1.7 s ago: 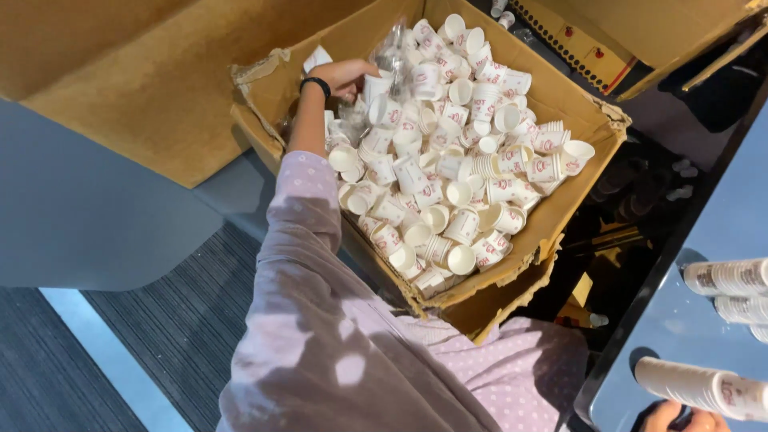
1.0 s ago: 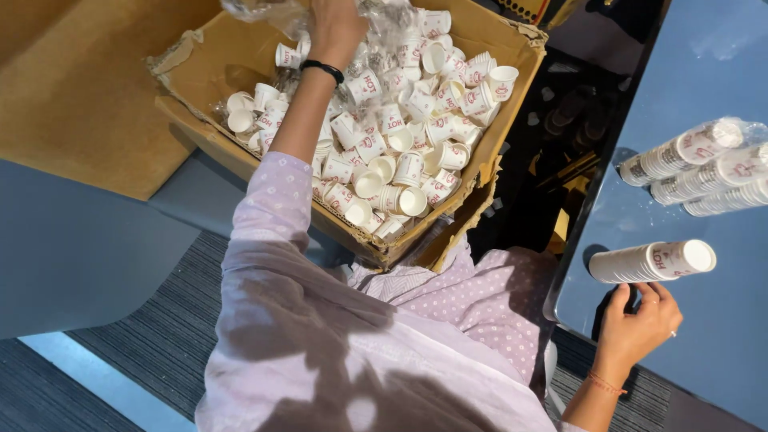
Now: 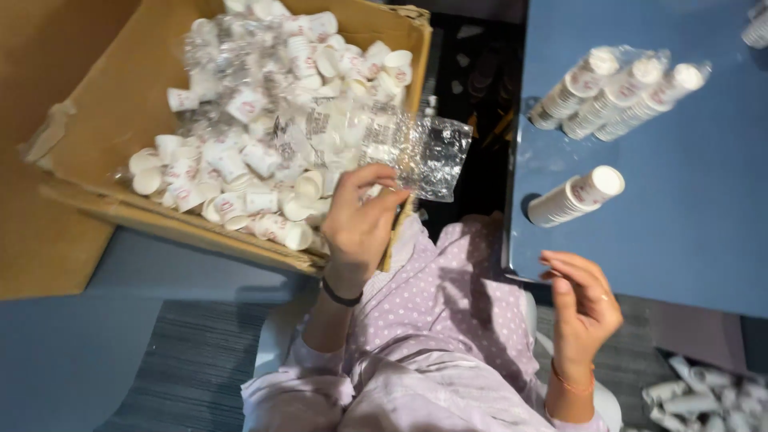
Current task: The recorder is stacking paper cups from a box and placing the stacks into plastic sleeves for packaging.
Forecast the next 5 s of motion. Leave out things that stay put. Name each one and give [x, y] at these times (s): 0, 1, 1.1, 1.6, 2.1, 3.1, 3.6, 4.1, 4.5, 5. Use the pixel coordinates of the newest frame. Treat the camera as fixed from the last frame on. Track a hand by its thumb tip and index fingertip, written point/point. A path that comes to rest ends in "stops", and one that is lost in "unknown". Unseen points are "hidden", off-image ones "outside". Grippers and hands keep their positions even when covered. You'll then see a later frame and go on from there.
tall stack of paper cups: [576, 197] [576, 197] [576, 197] [576, 197] [576, 197] [601, 190] [590, 191] [590, 192] [589, 193] [590, 175]
clear plastic sleeve: [402, 150] [487, 302] [486, 297] [524, 224] [568, 160] [612, 187] [600, 188] [599, 190] [597, 190] [590, 169]
left hand: [393, 192]/[402, 185] [523, 277]/[531, 265] [525, 277]/[535, 267] [565, 208]/[577, 197] [594, 174]/[593, 169] [571, 190]/[581, 163] [561, 211]/[570, 180] [562, 211]/[575, 179] [561, 215]/[570, 182] [571, 208]/[568, 173]
right hand: [557, 273]/[556, 262] [543, 270]/[539, 268] [546, 268]/[540, 265] [630, 231]/[625, 221] [640, 205]/[633, 195] [612, 215]/[619, 204] [576, 216]/[604, 195] [575, 218]/[601, 197] [575, 219]/[585, 226] [578, 221]/[591, 218]

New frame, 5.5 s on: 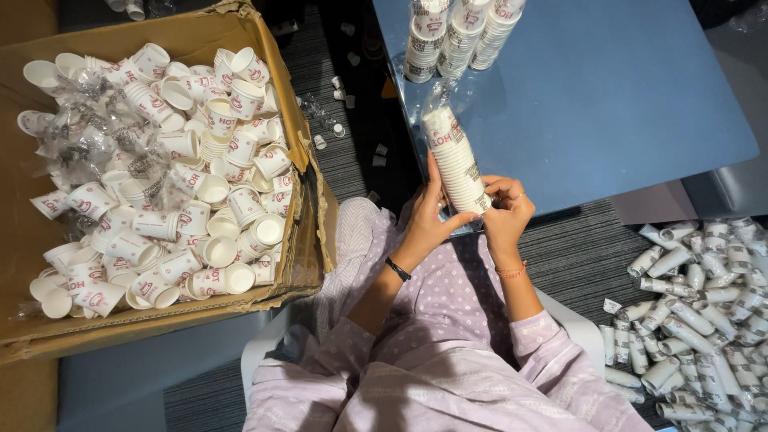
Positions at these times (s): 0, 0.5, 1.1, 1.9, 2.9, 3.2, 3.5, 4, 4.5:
tall stack of paper cups: [455, 162] [468, 155] [478, 165] [459, 167] [468, 173] [468, 172] [462, 173] [527, 167] [553, 47]
clear plastic sleeve: [452, 151] [469, 149] [476, 161] [459, 167] [468, 170] [468, 169] [462, 170] [529, 164] [555, 45]
left hand: [476, 215]/[427, 151] [451, 201]/[451, 168] [477, 218]/[470, 218] [467, 215]/[472, 213] [453, 210]/[459, 193] [462, 218]/[462, 196] [458, 210]/[455, 197] [479, 226]/[474, 201] [493, 244]/[492, 200]
right hand: [475, 190]/[489, 189] [478, 211]/[484, 211] [492, 210]/[495, 211] [489, 220]/[497, 213] [475, 216]/[480, 191] [477, 212]/[485, 191] [473, 216]/[481, 189] [484, 201]/[494, 182] [518, 79]/[547, 62]

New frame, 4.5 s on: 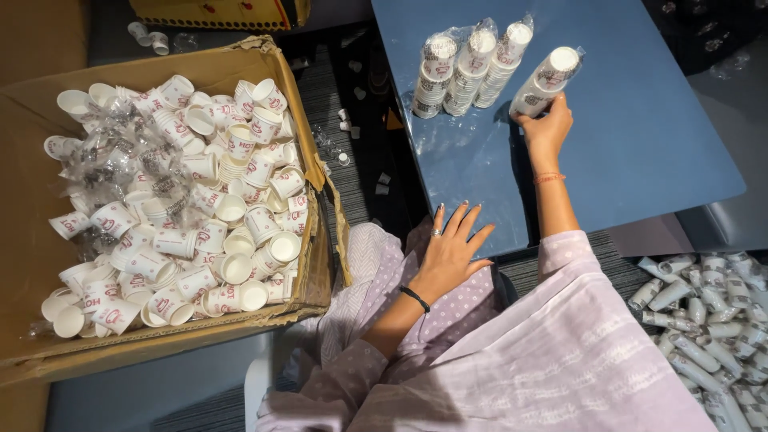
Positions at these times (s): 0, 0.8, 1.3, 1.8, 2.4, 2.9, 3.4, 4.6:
tall stack of paper cups: [544, 84] [537, 65] [536, 66] [537, 64] [523, 55] stops
clear plastic sleeve: [546, 82] [538, 63] [537, 65] [538, 63] [523, 55] stops
left hand: [492, 266]/[489, 224] [492, 265]/[491, 227] [492, 263]/[491, 226] [491, 262]/[490, 225] [485, 266]/[483, 225] [351, 311]/[348, 297] [334, 319]/[333, 310] [312, 270]/[302, 257]
right hand: [512, 112]/[539, 97] [505, 103]/[528, 105] [508, 105]/[523, 105] [509, 102]/[517, 102] [498, 115]/[524, 104] [495, 121]/[524, 87] [501, 117]/[519, 87] [508, 102]/[514, 88]

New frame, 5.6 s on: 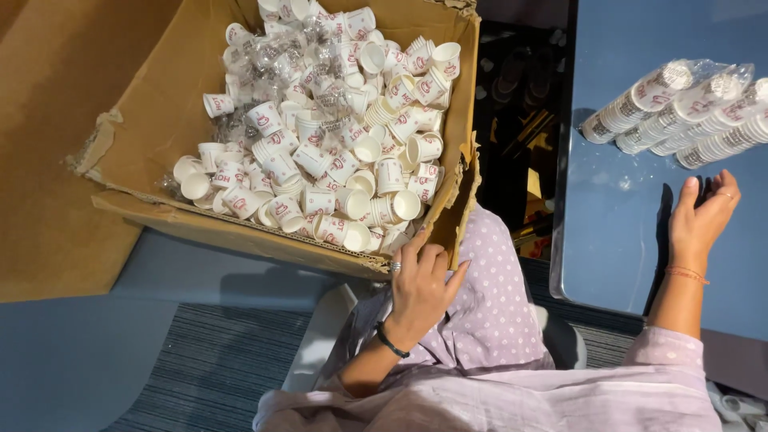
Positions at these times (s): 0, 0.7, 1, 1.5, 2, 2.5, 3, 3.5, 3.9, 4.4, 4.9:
short stack of paper cups: hidden [351, 147] [364, 161] [555, 178] [547, 192] [548, 204] [546, 198] [546, 199] [545, 195] [547, 200] [541, 197]
white paper cup: hidden hidden hidden hidden [622, 204] [641, 207] [618, 213] stops
white paper cup: hidden hidden hidden hidden hidden hidden [687, 190] [661, 190] [661, 190] [661, 190] hidden
white paper cup: hidden hidden hidden hidden hidden hidden hidden hidden [619, 201] [657, 201] [654, 194]
left hand: [461, 265]/[446, 256] [357, 175]/[358, 176] [354, 156]/[360, 158] [540, 164]/[551, 162] [534, 183]/[543, 182] [539, 188]/[546, 187] [535, 188]/[545, 184] [529, 187]/[544, 182] [533, 187]/[546, 184] [533, 187]/[546, 185] [538, 191]/[550, 190]
right hand: [691, 190]/[724, 173] [690, 181]/[713, 165] [698, 182]/[725, 166] [599, 214]/[633, 173] [627, 213]/[648, 206] [630, 217]/[664, 207] [653, 212]/[686, 197] [640, 214]/[664, 207] [603, 218]/[640, 198] [642, 213]/[671, 186] [588, 217]/[622, 195]

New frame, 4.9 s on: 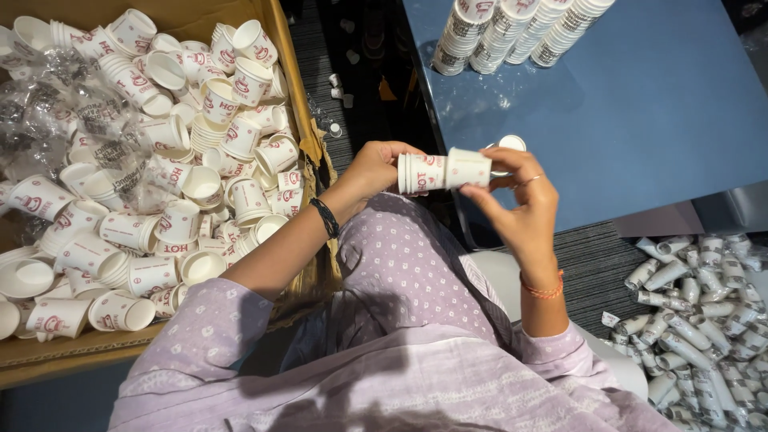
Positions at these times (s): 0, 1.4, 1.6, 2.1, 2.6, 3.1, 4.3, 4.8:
short stack of paper cups: [422, 173] [421, 184] [421, 185] [418, 183] [421, 187] [511, 154] stops
white paper cup: hidden [450, 181] [451, 182] [518, 150] [508, 157] hidden hidden hidden
left hand: [417, 169]/[428, 163] [412, 178]/[421, 171] [412, 179]/[422, 172] [412, 177]/[420, 172] [414, 182]/[425, 174] [432, 182]/[435, 171] [228, 79]/[234, 73] [210, 121]/[213, 122]
right hand: [463, 189]/[484, 157] [521, 166]/[531, 130] [514, 169]/[530, 134] [516, 168]/[531, 143] [484, 187]/[507, 147] [518, 169]/[532, 154] [573, 155]/[573, 138] [567, 154]/[569, 139]

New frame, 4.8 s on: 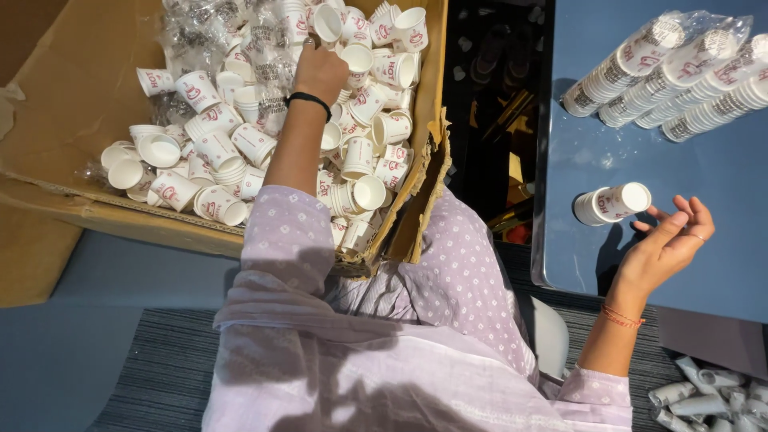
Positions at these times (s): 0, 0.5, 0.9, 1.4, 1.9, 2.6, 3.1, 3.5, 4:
short stack of paper cups: [326, 50] [476, 89] [556, 199] [532, 175] [540, 183] [547, 190] [536, 176] [542, 181] [549, 169]
white paper cup: hidden hidden [589, 230] [656, 191] hidden hidden hidden hidden hidden
white paper cup: hidden hidden hidden hidden hidden hidden [678, 189] [654, 185] hidden
left hand: [332, 74]/[333, 76] [468, 103]/[465, 81] [552, 218]/[558, 205] [524, 183]/[528, 172] [527, 190]/[529, 181] [532, 193]/[531, 189] [529, 179]/[533, 174] [536, 179]/[539, 177] [537, 170]/[542, 167]
right hand: [682, 216]/[688, 201] [656, 219]/[667, 215] [572, 244]/[629, 230] [643, 200]/[682, 182] [660, 204]/[689, 191] [580, 216]/[626, 194] [666, 198]/[688, 184] [573, 213]/[609, 191] [669, 200]/[702, 188]

